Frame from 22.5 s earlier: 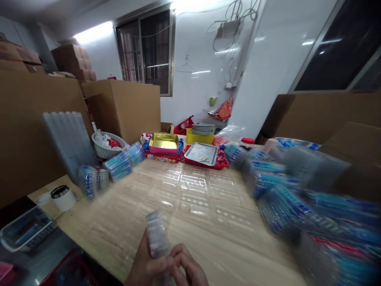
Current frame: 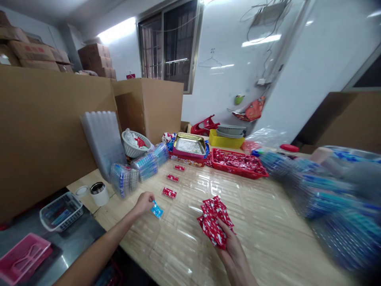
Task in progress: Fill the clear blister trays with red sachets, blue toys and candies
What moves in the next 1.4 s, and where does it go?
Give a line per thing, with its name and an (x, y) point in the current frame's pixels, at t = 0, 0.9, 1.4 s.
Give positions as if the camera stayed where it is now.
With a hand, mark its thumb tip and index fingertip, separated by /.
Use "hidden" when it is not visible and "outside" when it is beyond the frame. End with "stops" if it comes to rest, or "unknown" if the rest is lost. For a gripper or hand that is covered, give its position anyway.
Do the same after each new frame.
bunch of red sachets: (215, 221) (211, 223) (209, 228)
left hand: (153, 205)/(154, 202) (168, 209)/(164, 213) (168, 233)/(167, 236)
right hand: (214, 220)/(216, 216) (211, 220)/(210, 217) (207, 227)/(208, 223)

